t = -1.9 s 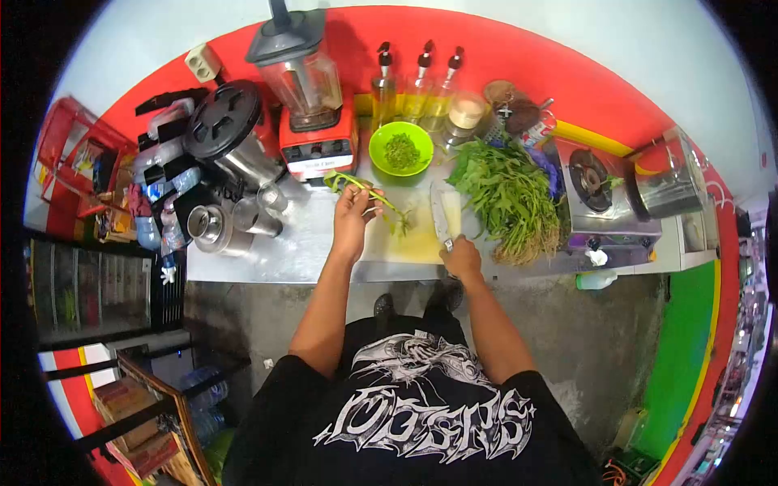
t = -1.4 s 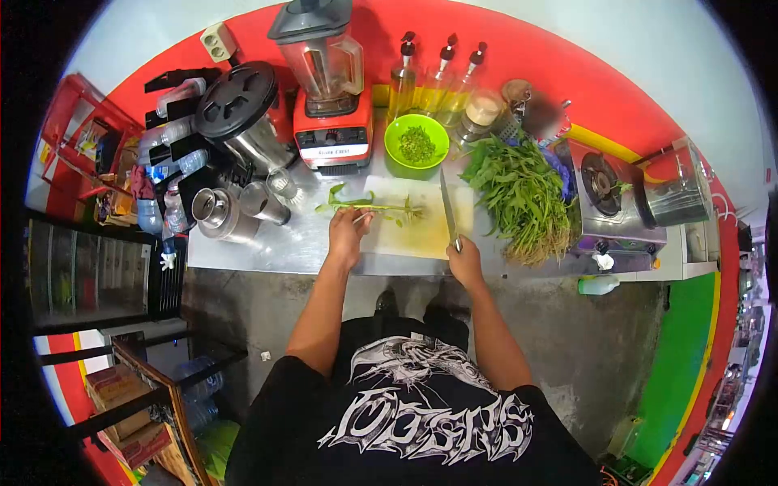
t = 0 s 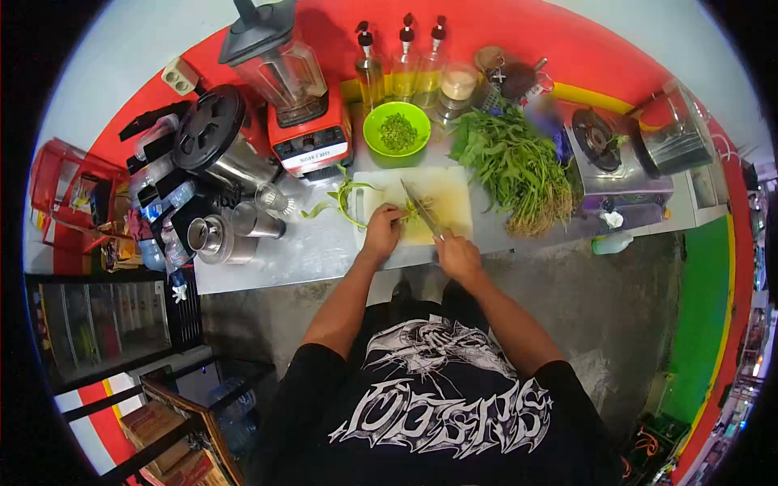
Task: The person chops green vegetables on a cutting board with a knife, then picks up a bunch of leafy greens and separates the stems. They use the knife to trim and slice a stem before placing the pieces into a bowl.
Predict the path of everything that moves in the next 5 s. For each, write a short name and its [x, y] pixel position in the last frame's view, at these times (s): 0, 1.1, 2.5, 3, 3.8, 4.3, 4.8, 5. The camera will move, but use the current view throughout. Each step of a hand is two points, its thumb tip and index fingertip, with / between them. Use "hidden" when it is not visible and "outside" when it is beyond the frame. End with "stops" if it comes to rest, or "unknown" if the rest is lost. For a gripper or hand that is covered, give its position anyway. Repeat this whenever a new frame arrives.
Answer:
kitchen knife: [423, 213] [454, 199] [502, 152] [500, 157] [398, 189] [364, 186] [408, 204] [410, 186]
water spinach stalk: [361, 219] [344, 204] [344, 204] [344, 204] [350, 212] [374, 186] [410, 198] [421, 196]
water spinach root end: [419, 207] [422, 202] [447, 129] hidden hidden hidden hidden hidden
left hand: [398, 221]/[408, 211] [417, 213]/[418, 195] [448, 131]/[446, 127] [404, 172]/[400, 165] [350, 215]/[345, 219] [367, 208]/[366, 195] [399, 222]/[402, 208] [409, 221]/[413, 205]
right hand: [437, 235]/[448, 237] [460, 223]/[467, 224] [513, 173]/[521, 187] [509, 181]/[515, 192] [418, 210]/[428, 217] [399, 209]/[396, 187] [419, 215]/[416, 181] [432, 212]/[429, 180]

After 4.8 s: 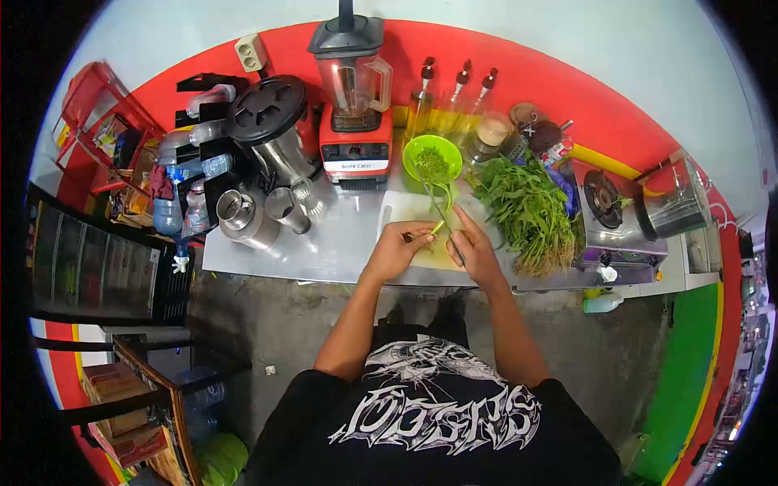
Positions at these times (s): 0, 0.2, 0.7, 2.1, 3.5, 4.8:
kitchen knife: [444, 221] [449, 205] [433, 202] [431, 218] [409, 222] [419, 213]
water spinach stalk: [441, 219] [451, 219] [444, 226] [351, 231] [422, 233] [380, 227]
left hand: [431, 236]/[435, 225] [441, 236]/[446, 224] [431, 234]/[437, 223] [347, 227]/[350, 218] [421, 227]/[429, 228] [373, 212]/[382, 218]
right hand: [452, 233]/[452, 204] [463, 231]/[464, 205] [453, 236]/[449, 219] [440, 226]/[434, 235] [434, 246]/[434, 214] [429, 224]/[425, 218]

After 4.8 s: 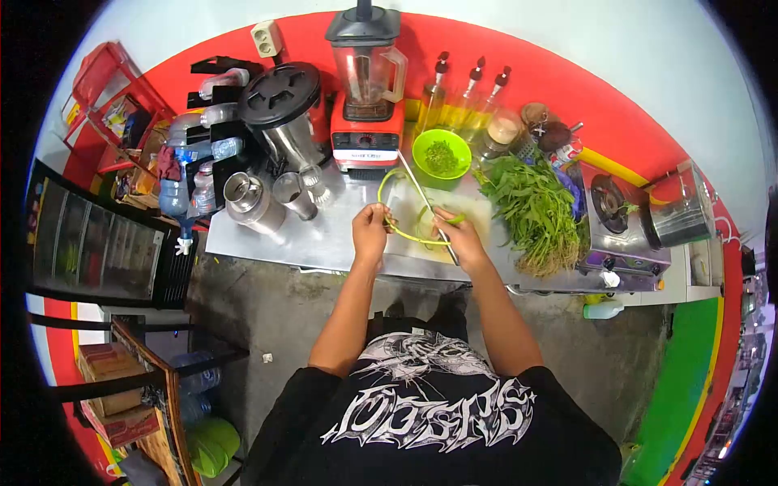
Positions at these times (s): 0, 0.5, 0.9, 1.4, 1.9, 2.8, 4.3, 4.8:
kitchen knife: [427, 204] [425, 215] [385, 223] [375, 238] [442, 197] [451, 205] [420, 221] [446, 183]
water spinach stalk: [387, 216] [350, 220] [322, 235] [297, 251] [357, 210] [429, 222] [375, 199] [405, 184]
left hand: [380, 200]/[389, 207] [346, 210]/[356, 216] [316, 222]/[324, 228] [295, 251]/[303, 255] [350, 215]/[356, 211] [424, 214]/[430, 226] [367, 193]/[381, 202] [398, 185]/[411, 195]
right hand: [436, 216]/[432, 210] [432, 215]/[419, 233] [384, 255]/[389, 250] [372, 251]/[375, 250] [429, 220]/[431, 220] [450, 216]/[442, 195] [430, 216]/[411, 232] [459, 195]/[440, 196]

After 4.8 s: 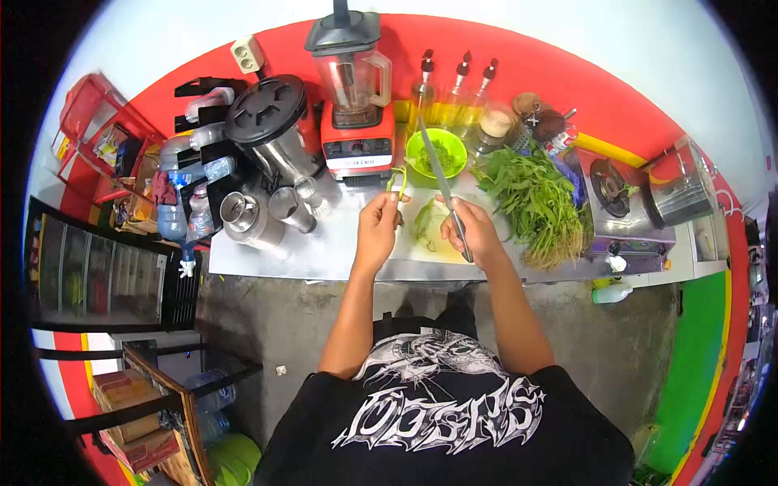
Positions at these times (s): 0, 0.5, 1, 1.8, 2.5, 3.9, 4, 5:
kitchen knife: [442, 185] [419, 191] [444, 180] [453, 193] [470, 191] [443, 235] [461, 229] [452, 227]
water spinach stalk: [400, 190] [427, 202] [439, 218] [439, 222] [453, 215] [376, 224] stops
left hand: [393, 192]/[407, 201] [429, 214]/[428, 214] [437, 226]/[436, 221] [432, 225]/[433, 222] [444, 219]/[444, 218] [373, 231]/[378, 231] [372, 226]/[376, 223] [372, 220]/[376, 218]
right hand: [456, 196]/[437, 198] [450, 219]/[447, 190] [467, 212]/[459, 193] [469, 219]/[452, 206] [486, 213]/[466, 198] [439, 242]/[440, 241] [451, 245]/[458, 236] [447, 245]/[458, 237]

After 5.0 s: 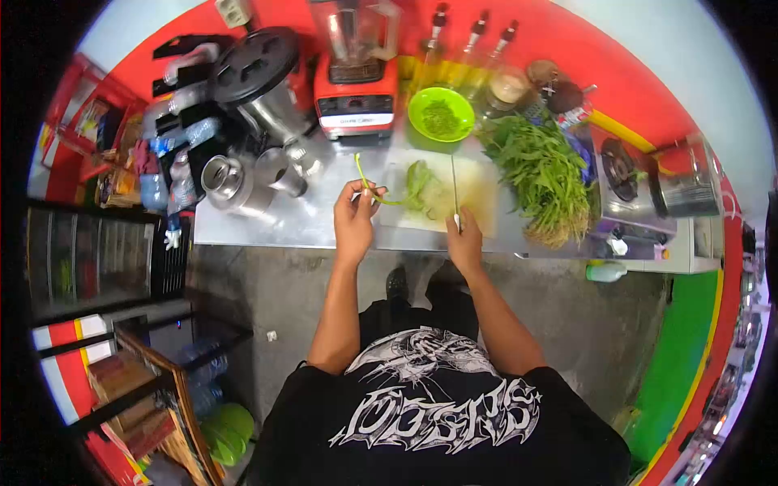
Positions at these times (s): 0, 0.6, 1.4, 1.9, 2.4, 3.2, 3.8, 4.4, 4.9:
kitchen knife: [456, 196] [481, 207] [463, 197] [462, 196] [479, 180] [488, 150] [433, 156] [446, 165] [433, 177]
water spinach stalk: [368, 190] [433, 191] [435, 191] [430, 188] [427, 161] [455, 165] [383, 194] [404, 193] [409, 198]
left hand: [370, 186]/[375, 184] [435, 192]/[438, 190] [437, 189]/[439, 190] [432, 188]/[436, 188] [423, 155]/[430, 146] [459, 164]/[467, 157] [379, 181]/[385, 177] [398, 180]/[403, 178] [403, 183]/[407, 181]
right hand: [450, 214]/[462, 206] [482, 235]/[485, 250] [465, 222]/[473, 226] [465, 223]/[472, 226] [481, 212]/[482, 216] [473, 188]/[474, 187] [432, 190]/[436, 197] [450, 191]/[460, 199] [443, 191]/[449, 195]

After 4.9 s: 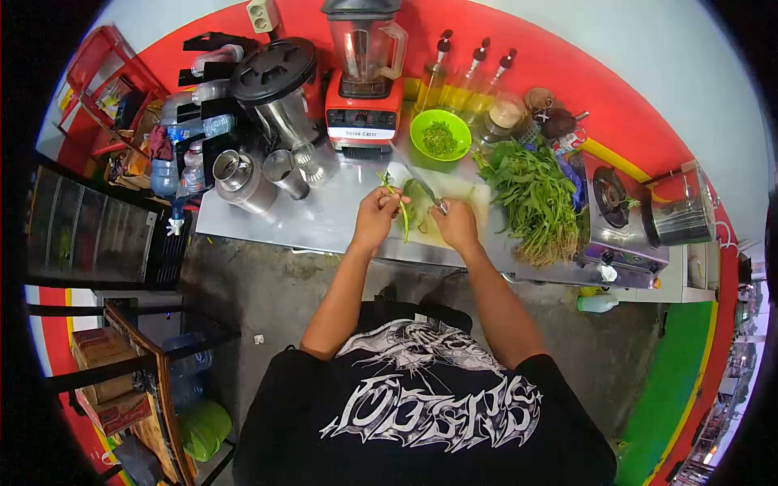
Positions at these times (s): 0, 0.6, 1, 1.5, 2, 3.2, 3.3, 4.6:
kitchen knife: [427, 191] [407, 172] [406, 182] [443, 163] [428, 209] [434, 212] stops
water spinach stalk: [401, 207] [392, 207] [399, 194] [428, 188] [429, 174] [438, 178] [439, 178] [448, 189]
left hand: [397, 193]/[401, 191] [389, 193]/[393, 191] [398, 183]/[400, 184] [429, 187]/[435, 189] [430, 165]/[434, 166] [443, 176]/[448, 178] [443, 175]/[449, 177] [452, 187]/[457, 187]
right hand: [434, 204]/[441, 209] [426, 199]/[428, 200] [408, 215]/[411, 219] [438, 196]/[437, 210] [458, 230]/[459, 205] [464, 236]/[467, 208] [463, 236]/[467, 208] [466, 243]/[470, 218]

